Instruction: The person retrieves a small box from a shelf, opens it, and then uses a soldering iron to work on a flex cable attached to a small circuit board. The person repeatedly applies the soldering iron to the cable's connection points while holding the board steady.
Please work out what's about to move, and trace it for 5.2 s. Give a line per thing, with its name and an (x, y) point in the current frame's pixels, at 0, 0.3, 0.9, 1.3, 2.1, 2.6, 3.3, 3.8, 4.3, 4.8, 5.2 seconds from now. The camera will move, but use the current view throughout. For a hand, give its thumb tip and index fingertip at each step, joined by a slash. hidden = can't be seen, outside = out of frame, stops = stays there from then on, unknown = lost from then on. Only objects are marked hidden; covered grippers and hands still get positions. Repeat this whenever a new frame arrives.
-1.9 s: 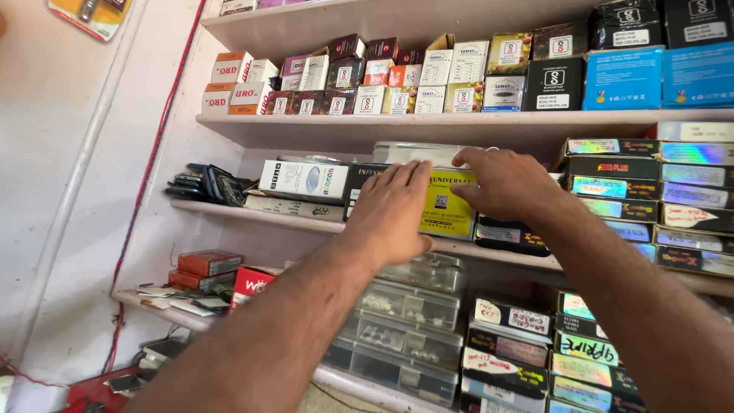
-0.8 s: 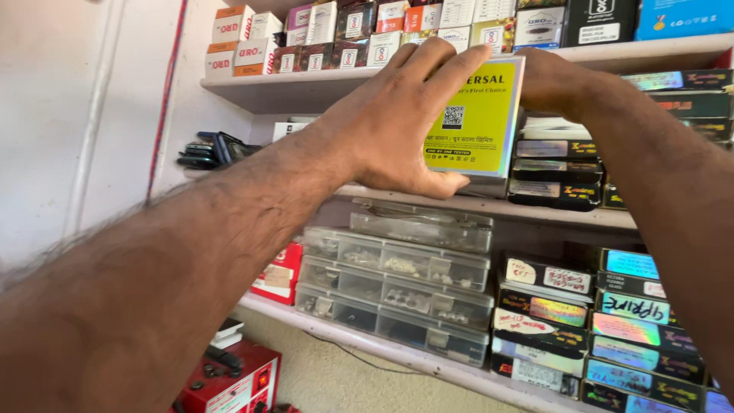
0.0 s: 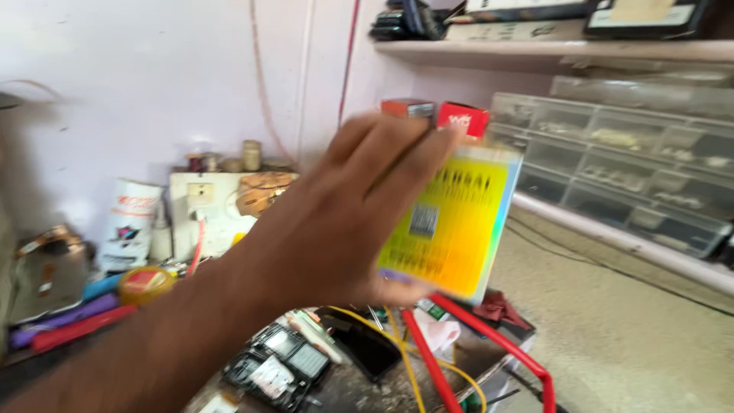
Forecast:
yellow Universal cardboard box: (445, 224) (343, 333) (326, 377) (287, 402) (241, 396) (214, 389) (245, 359) (241, 360) (242, 350) (246, 367) (247, 361)
left hand: (422, 298)/(456, 129) (338, 403)/(342, 350) (348, 397)/(322, 347) (307, 380)/(320, 351) (121, 407)/(189, 358) outside/(144, 366) (184, 402)/(146, 339) (183, 412)/(161, 332) outside/(156, 333) (211, 405)/(152, 338) (196, 401)/(145, 339)
right hand: (616, 115)/(631, 96) (541, 192)/(539, 189) (398, 377)/(380, 350) outside/(306, 326) (306, 301)/(300, 266) outside/(317, 410) outside (269, 382)/(235, 322) (248, 317)/(219, 274) (257, 378)/(249, 369) (231, 399)/(222, 389)

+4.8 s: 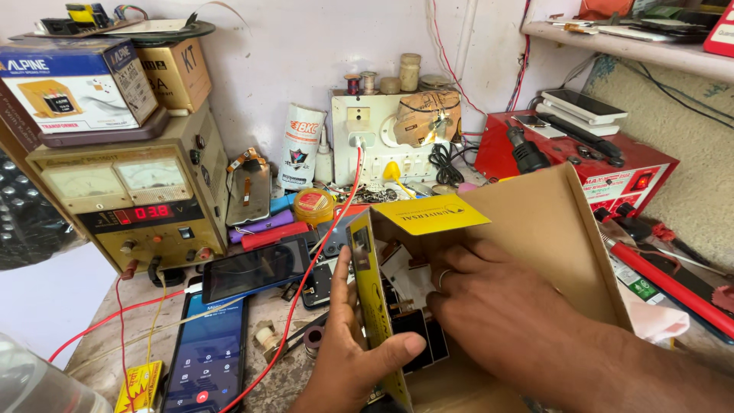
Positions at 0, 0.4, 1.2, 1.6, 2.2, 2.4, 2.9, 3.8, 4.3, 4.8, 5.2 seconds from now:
yellow Universal cardboard box: (430, 304) (432, 297) (420, 299) (436, 306) (440, 306) (443, 308) (444, 307) (438, 306) (438, 306) (433, 305) (382, 279)
left hand: (413, 343)/(346, 253) (399, 334)/(340, 252) (398, 332)/(337, 251) (419, 347)/(351, 256) (422, 351)/(346, 254) (421, 344)/(352, 255) (410, 335)/(355, 257) (399, 322)/(359, 261) (402, 320)/(358, 260) (397, 320)/(352, 263) (356, 283)/(319, 261)
right hand: (450, 323)/(441, 310) (424, 337)/(412, 322) (469, 275)/(445, 256) (450, 265)/(435, 259) (397, 281)/(383, 245) (410, 279)/(388, 240) (424, 289)/(401, 281) (410, 312)/(403, 282) (444, 315)/(451, 297) (406, 314)/(408, 300) (417, 265)/(408, 232)

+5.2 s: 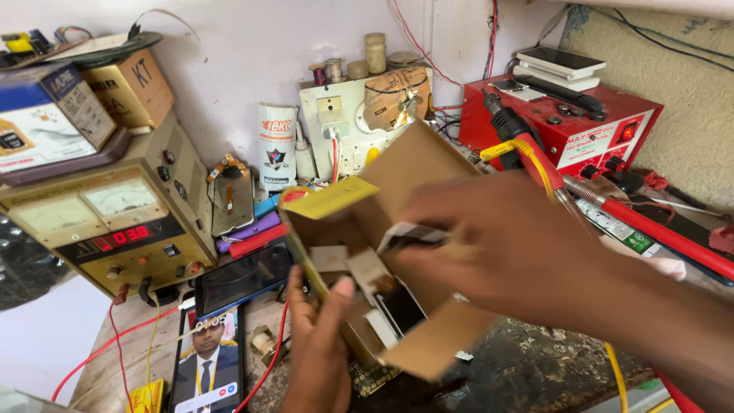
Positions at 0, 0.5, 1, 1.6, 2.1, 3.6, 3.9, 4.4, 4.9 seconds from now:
yellow Universal cardboard box: (367, 275) (294, 239) (384, 255) (424, 283) (455, 291) (686, 200) (578, 195) stops
small LCD screen with orange flex cable: (413, 237) (435, 360) hidden hidden hidden (457, 362) (457, 362) (452, 348) (372, 303)
left hand: (338, 283)/(303, 263) (257, 269)/(241, 265) (377, 306)/(276, 250) (359, 239)/(331, 225) (385, 240)/(370, 230) (444, 346)/(444, 305) (427, 336)/(432, 310) (411, 326)/(408, 323) (399, 321)/(410, 319)
right hand: (386, 264)/(375, 229) (465, 370)/(436, 342) (450, 295)/(453, 255) (513, 330)/(492, 259) (485, 356)/(484, 292) outside (674, 281)/(714, 262) (474, 376)/(493, 344) (435, 343)/(448, 311)

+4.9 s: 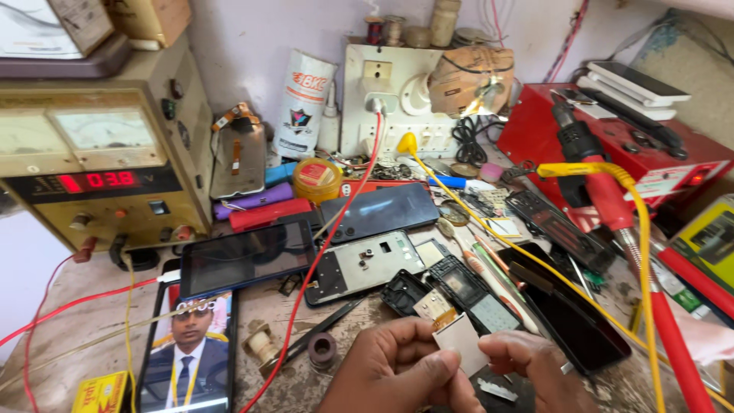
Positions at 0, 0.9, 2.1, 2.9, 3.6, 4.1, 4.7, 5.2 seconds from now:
small LCD screen with orange flex cable: (461, 345) (366, 289) (356, 227) (347, 277) (338, 325) (355, 345) (339, 378) (341, 369)
yellow soldering iron: (560, 170) (573, 156) (562, 203) (587, 230) (580, 360) (552, 372) (550, 377) (553, 379)
left hand: (450, 351)/(456, 347) (387, 293)/(369, 300) (372, 261)/(364, 228) (333, 366)/(345, 346) (366, 343)/(359, 319) (377, 353)/(363, 330) (377, 397)/(366, 330) (367, 393)/(366, 336)
right hand: (471, 375)/(495, 342) (558, 157)/(568, 154) (555, 196)/(557, 194) (574, 223)/(577, 217) (603, 352)/(597, 348) (572, 370)/(570, 363) (574, 375)/(565, 361) (579, 377)/(570, 364)

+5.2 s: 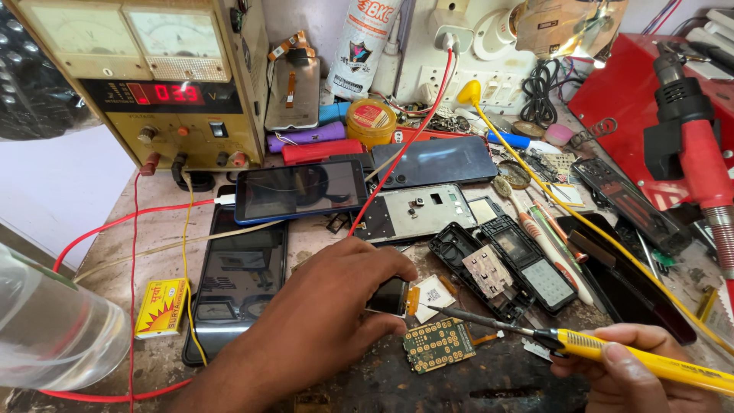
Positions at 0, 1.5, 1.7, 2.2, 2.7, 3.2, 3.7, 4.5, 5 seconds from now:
small LCD screen with orange flex cable: (389, 297) (397, 309) (398, 309) (398, 310) (401, 302) (404, 301) stops
yellow soldering iron: (589, 348) (620, 365) (618, 366) (642, 368) (625, 372) (615, 365) stops
left hand: (402, 331)/(405, 278) (414, 347)/(413, 238) (413, 342)/(419, 242) (418, 335)/(416, 316) (417, 337)/(403, 279) (421, 339)/(409, 279) (423, 340)/(412, 280) (426, 334)/(412, 279) (430, 333)/(413, 275)
right hand: (616, 350)/(607, 336) (660, 353)/(633, 345) (641, 367)/(627, 356) (662, 344)/(614, 366) (646, 347)/(601, 370) (645, 349)/(601, 343) (655, 372)/(646, 352) (651, 368)/(637, 348) (652, 369)/(638, 348)

